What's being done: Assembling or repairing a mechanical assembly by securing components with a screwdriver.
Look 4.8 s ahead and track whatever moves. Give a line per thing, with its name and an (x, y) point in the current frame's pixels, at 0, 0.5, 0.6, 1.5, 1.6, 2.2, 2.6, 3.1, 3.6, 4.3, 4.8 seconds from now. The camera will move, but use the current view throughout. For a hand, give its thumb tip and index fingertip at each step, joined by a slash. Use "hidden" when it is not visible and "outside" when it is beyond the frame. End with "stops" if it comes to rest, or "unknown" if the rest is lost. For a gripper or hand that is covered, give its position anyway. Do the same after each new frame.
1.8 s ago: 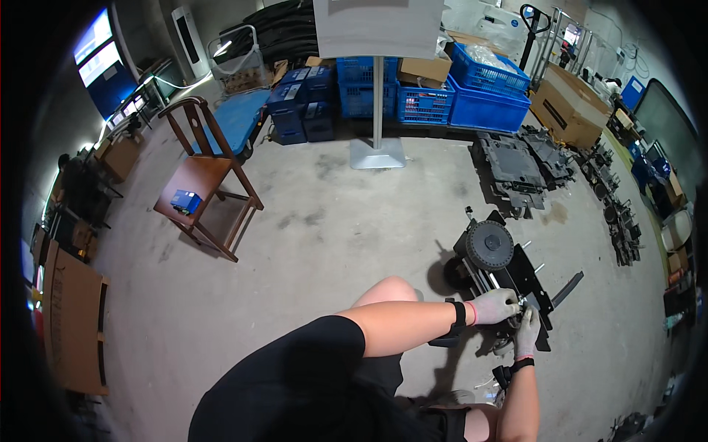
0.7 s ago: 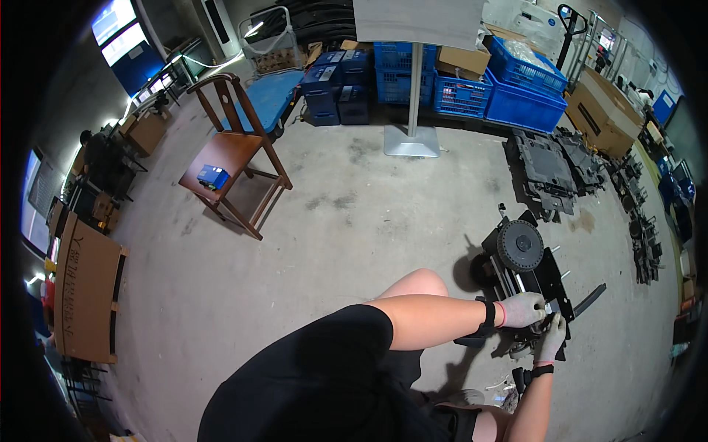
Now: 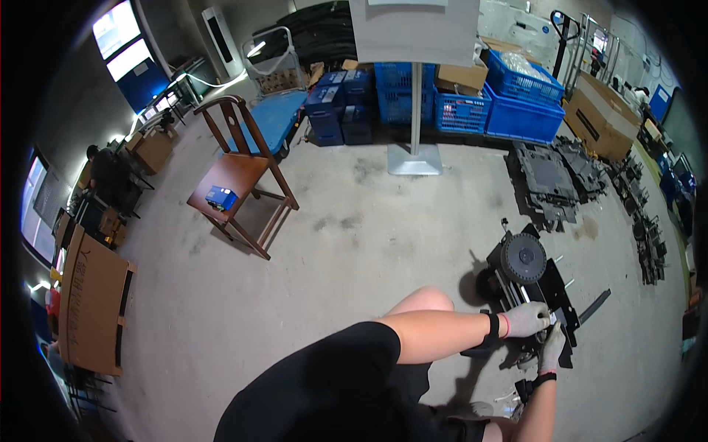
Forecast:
black L-shaped hex key: hidden hidden hidden (556, 321) (559, 324) (554, 326) (549, 326) (555, 326) (555, 331) stops
right hand: (560, 322)/(549, 325) (558, 320)/(549, 322) (558, 320)/(548, 324) (567, 317)/(556, 321) (570, 321)/(557, 325) (562, 325)/(549, 330) (558, 325)/(553, 326) (564, 328)/(553, 329) (563, 327)/(551, 331) (574, 328)/(564, 331) (568, 326)/(559, 331)

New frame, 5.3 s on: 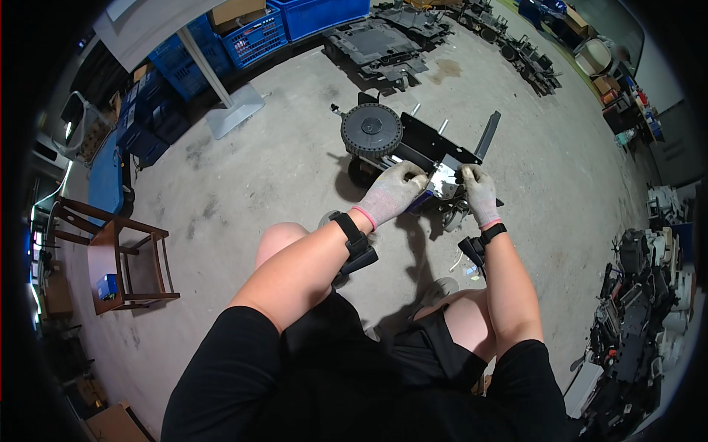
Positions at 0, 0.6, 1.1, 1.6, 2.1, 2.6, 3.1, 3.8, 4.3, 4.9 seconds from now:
black L-shaped hex key: (456, 177) (447, 171) (439, 170) (455, 169) (448, 169) (446, 166) (444, 170) (451, 173) (453, 168) (448, 175)
right hand: (464, 168)/(461, 170) (455, 166)/(450, 164) (446, 172)/(445, 167) (461, 163)/(460, 154) (454, 166)/(453, 154) (454, 166)/(452, 154) (449, 165)/(447, 162) (460, 167)/(454, 167) (457, 163)/(450, 174) (453, 165)/(444, 172)

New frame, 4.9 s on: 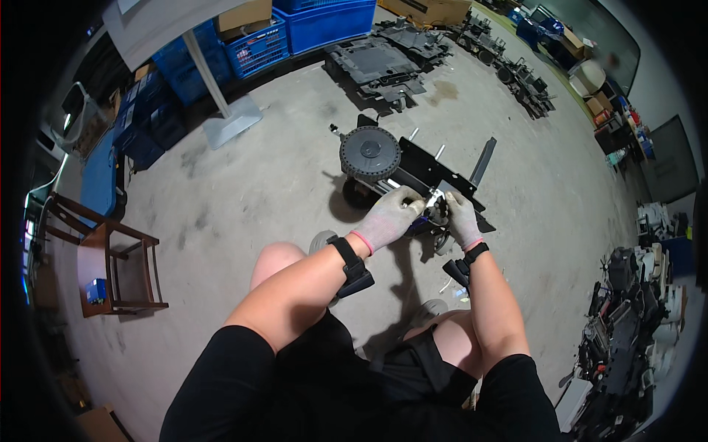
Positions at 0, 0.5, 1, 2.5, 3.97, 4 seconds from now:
right hand: (446, 192)/(437, 198) (450, 198)/(460, 193) (437, 222)/(442, 215) (450, 203)/(445, 200) (436, 222)/(444, 216) (437, 223)/(445, 216)

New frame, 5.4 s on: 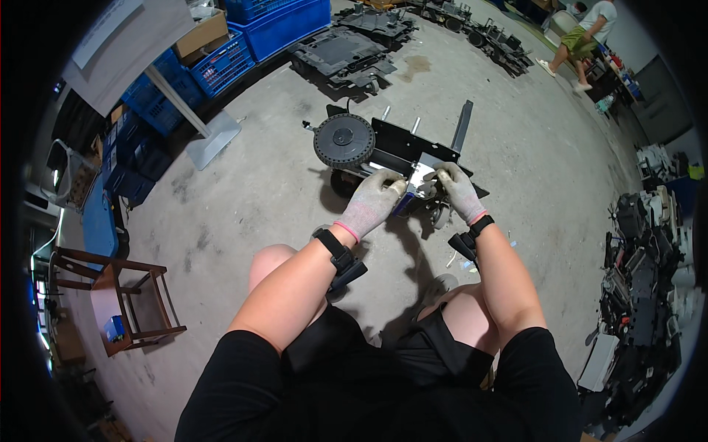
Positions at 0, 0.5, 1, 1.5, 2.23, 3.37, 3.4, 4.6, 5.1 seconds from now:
black L-shaped hex key: (431, 176) (427, 178) (435, 179) (431, 186) (555, 295) (488, 354) (488, 354) (480, 361) (480, 361)
small gray metal part: hidden hidden hidden hidden (557, 293) hidden hidden (526, 379) (509, 362)
left hand: (401, 184)/(398, 180) (401, 183)/(398, 179) (400, 184)/(398, 181) (398, 184)/(397, 182) (427, 179)/(428, 179) (414, 200)/(413, 201) (408, 197)/(408, 198) (361, 176)/(362, 183) (395, 175)/(402, 181)
right hand: (439, 172)/(432, 173) (433, 173)/(428, 181) (436, 176)/(439, 175) (427, 195)/(436, 186) (549, 293)/(555, 294) (476, 348)/(476, 347) (479, 345)/(480, 344) (522, 367)/(516, 369) (517, 355)/(510, 352)

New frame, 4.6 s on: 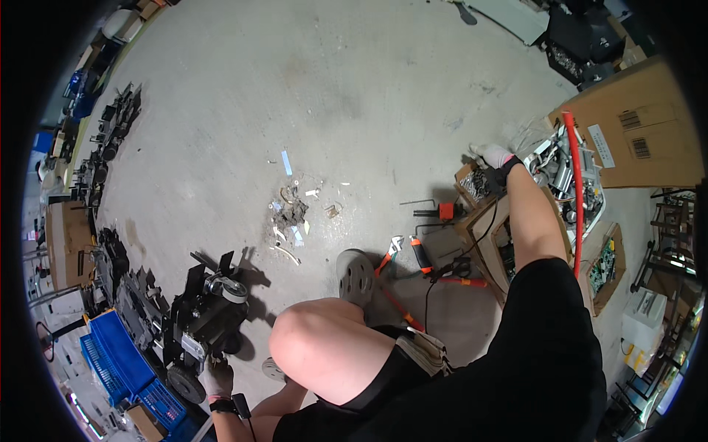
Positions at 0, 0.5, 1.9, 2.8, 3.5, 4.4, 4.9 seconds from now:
small gray metal part: (477, 151) (402, 266) hidden hidden hidden hidden hidden
left hand: (206, 368)/(212, 364) (190, 378)/(193, 371) (169, 374)/(169, 364) (170, 381)/(170, 373) (210, 354)/(184, 346) (210, 352)/(190, 346) (199, 372)/(190, 366)
right hand: (455, 157)/(456, 163) (393, 255)/(387, 260) (599, 93)/(560, 91) (472, 218)/(456, 231) unknown

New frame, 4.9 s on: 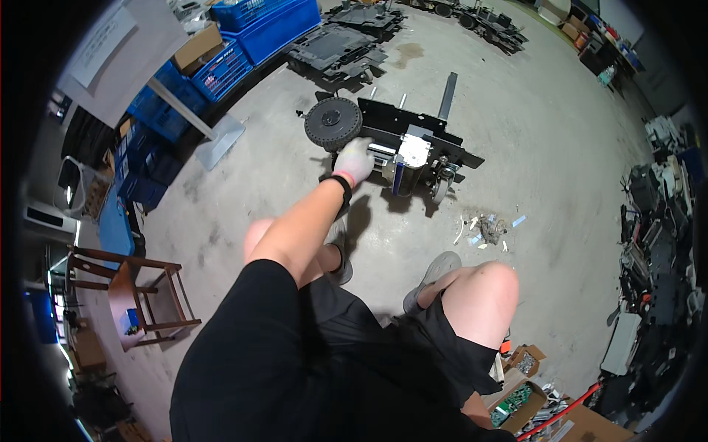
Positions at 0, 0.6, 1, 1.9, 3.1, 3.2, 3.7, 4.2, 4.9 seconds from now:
black L-shaped hex key: (493, 337) (493, 337) (493, 337) (493, 337) hidden hidden (517, 319) (563, 274) (459, 180)
left hand: (366, 151)/(367, 139) (362, 152)/(346, 117) (368, 158)/(356, 121) (322, 132)/(307, 100) (321, 131)/(303, 99) (319, 136)/(303, 103) (348, 156)/(327, 119) (431, 163)/(422, 144) (451, 184)/(454, 194)
right hand: (426, 234)/(428, 237) (424, 224)/(427, 227) (450, 248)/(449, 252) (458, 366)/(460, 368) (497, 324)/(500, 322) (499, 318)/(498, 317) (515, 313)/(516, 315) (568, 261)/(569, 254) (458, 177)/(463, 176)

